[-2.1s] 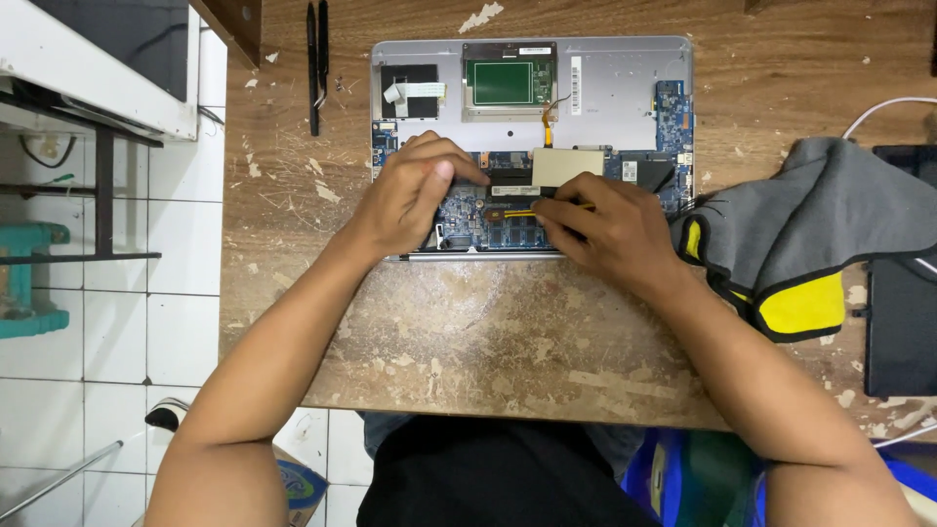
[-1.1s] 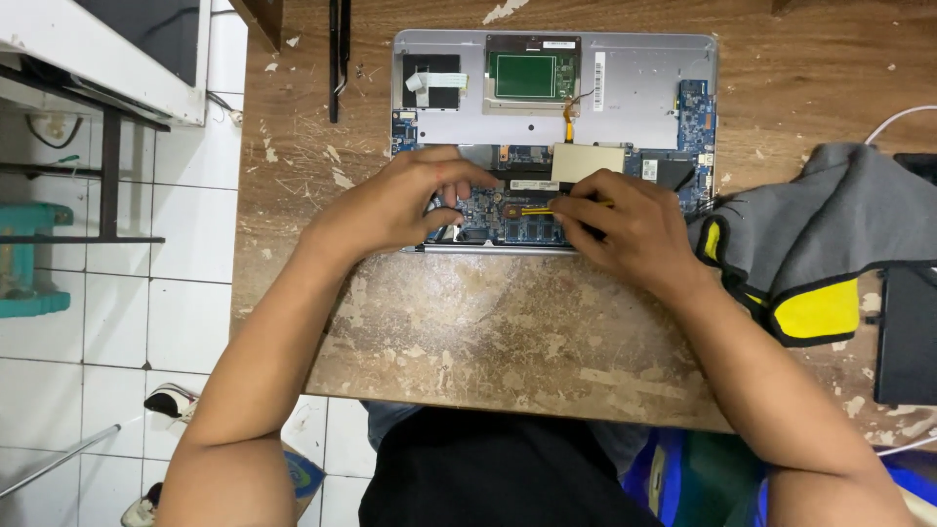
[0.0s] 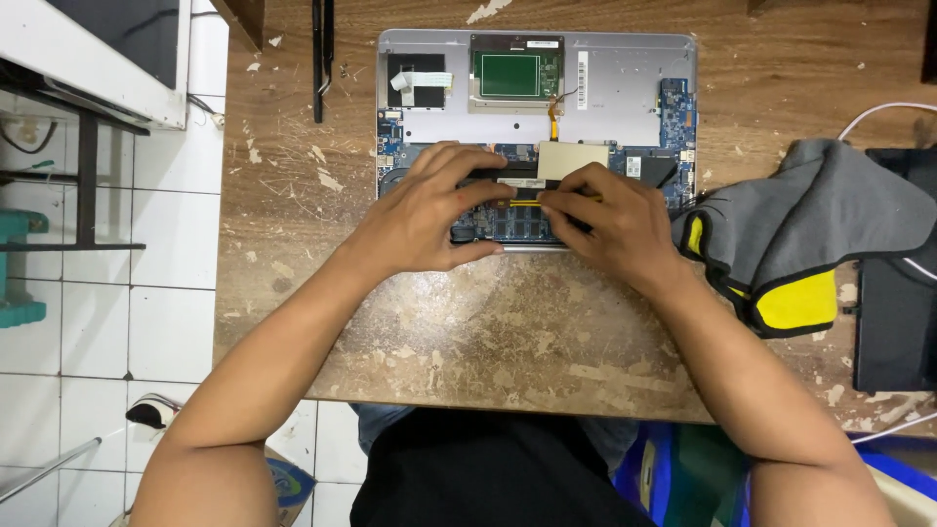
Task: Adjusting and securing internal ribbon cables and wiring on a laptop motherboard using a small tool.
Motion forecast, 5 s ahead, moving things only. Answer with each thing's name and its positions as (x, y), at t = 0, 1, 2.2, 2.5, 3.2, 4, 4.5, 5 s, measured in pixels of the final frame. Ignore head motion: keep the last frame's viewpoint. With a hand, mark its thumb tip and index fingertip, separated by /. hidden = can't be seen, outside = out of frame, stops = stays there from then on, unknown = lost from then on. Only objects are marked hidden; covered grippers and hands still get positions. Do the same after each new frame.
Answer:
small yellow-handled tool: (527, 203) (533, 217) stops
right hand: (551, 203)/(550, 207) (549, 210)/(555, 214) (545, 219)/(559, 226) (543, 223)/(561, 229) (545, 224)/(564, 232) (547, 217)/(561, 227) stops

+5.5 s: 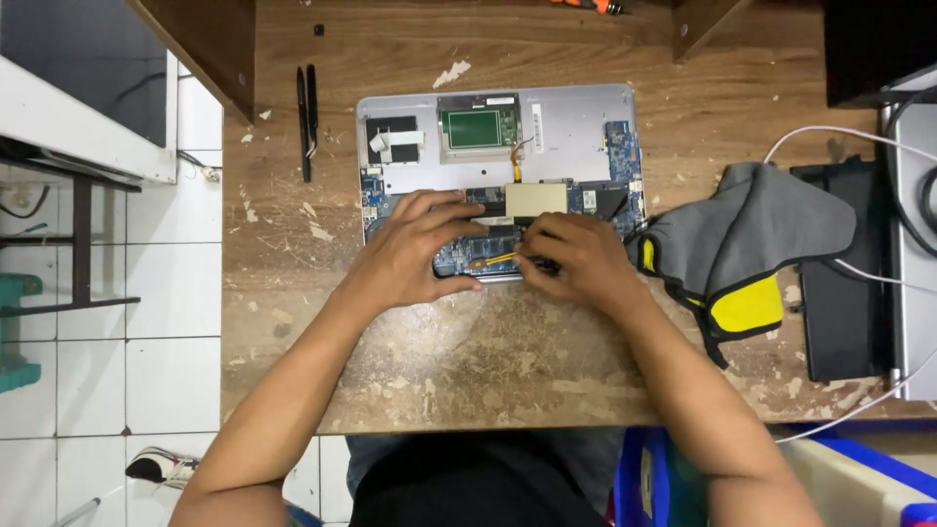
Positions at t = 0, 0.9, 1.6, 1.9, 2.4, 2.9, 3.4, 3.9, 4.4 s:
small yellow-handled tool: (502, 258) (523, 257) (519, 268) (516, 265) (519, 276) (516, 266) stops
opened silver laptop with exposed motherboard: (501, 184) (494, 207) (494, 216) stops
left hand: (481, 293)/(483, 234) (490, 305)/(491, 237) (490, 318)/(488, 253) stops
right hand: (514, 257)/(530, 262) (534, 256)/(542, 255) (532, 267)/(545, 273) stops

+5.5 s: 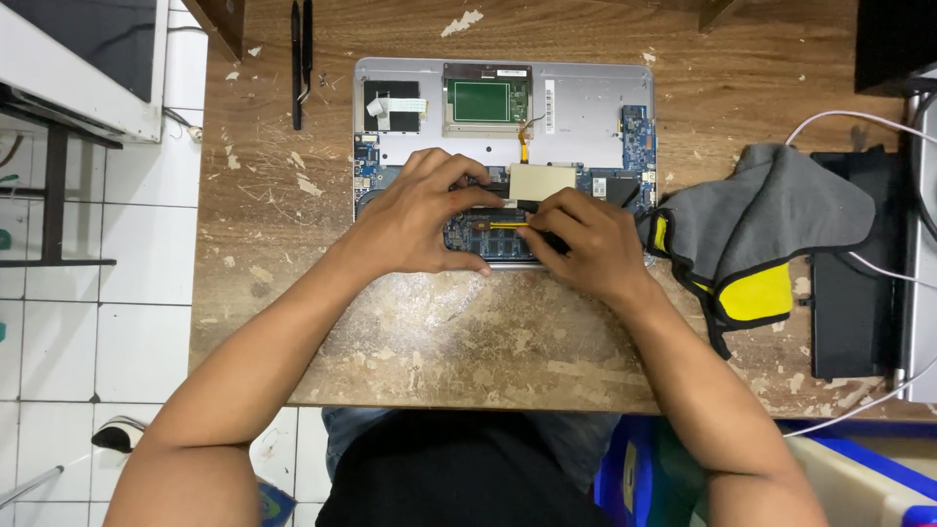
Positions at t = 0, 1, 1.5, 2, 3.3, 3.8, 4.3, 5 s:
small yellow-handled tool: (511, 225) (510, 224) (508, 228) (508, 224) (507, 247) (506, 240) stops
left hand: (489, 278)/(491, 208) (491, 280)/(492, 207) (491, 279)/(493, 208) (497, 280)/(495, 207) (478, 245)/(492, 209) stops
right hand: (524, 223)/(534, 230) (521, 221)/(535, 235) (521, 223)/(536, 237) (521, 222)/(535, 237) (518, 243)/(535, 250) stops

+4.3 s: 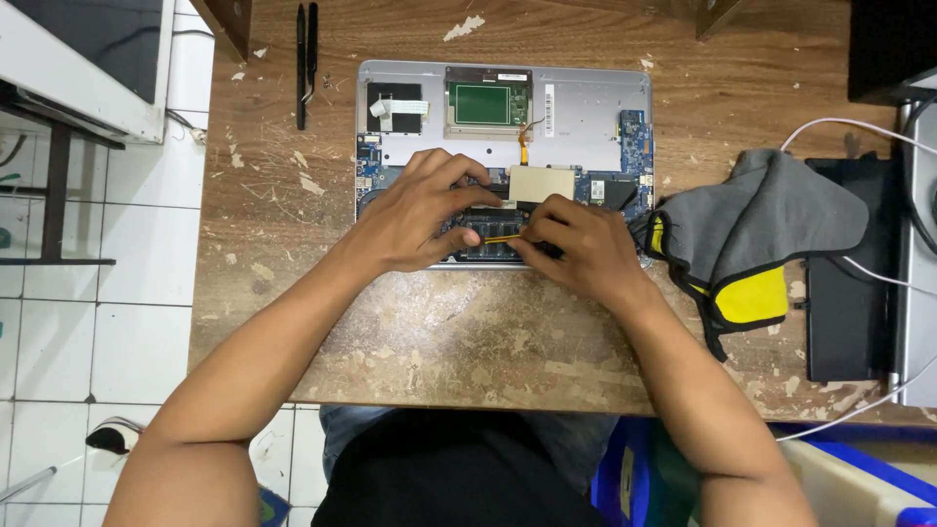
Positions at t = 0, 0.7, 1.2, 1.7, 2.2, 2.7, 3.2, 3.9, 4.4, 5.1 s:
left hand: (480, 243)/(493, 209) (480, 243)/(492, 210) (481, 241)/(491, 209) (477, 240)/(491, 210) (480, 239)/(490, 210) (455, 255)/(494, 214) (450, 263)/(494, 218) stops

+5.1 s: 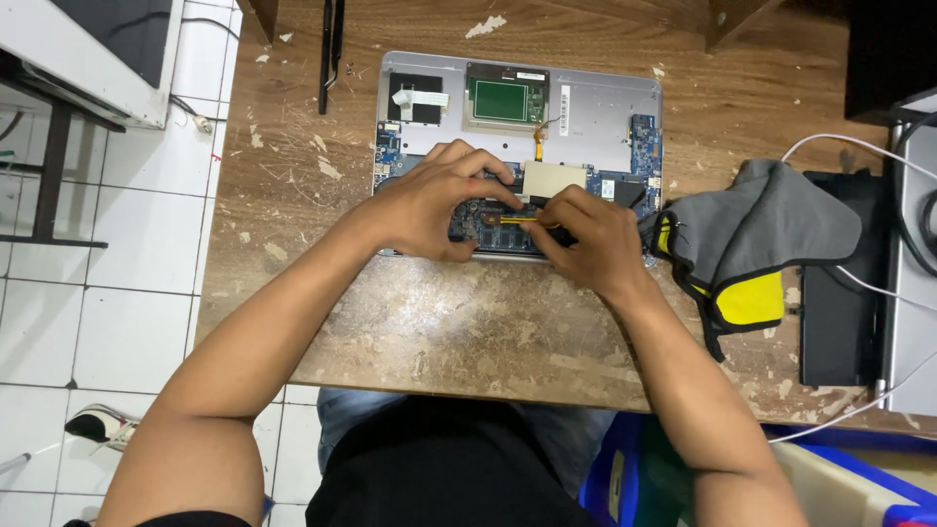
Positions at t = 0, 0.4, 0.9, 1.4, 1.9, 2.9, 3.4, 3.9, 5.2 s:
left hand: (465, 251)/(509, 210) (466, 249)/(510, 207) (472, 247)/(510, 207) (483, 254)/(512, 205) (488, 244)/(508, 206) (490, 236)/(488, 224) (483, 230)/(499, 211) (482, 227)/(501, 210) (490, 210)/(501, 210)

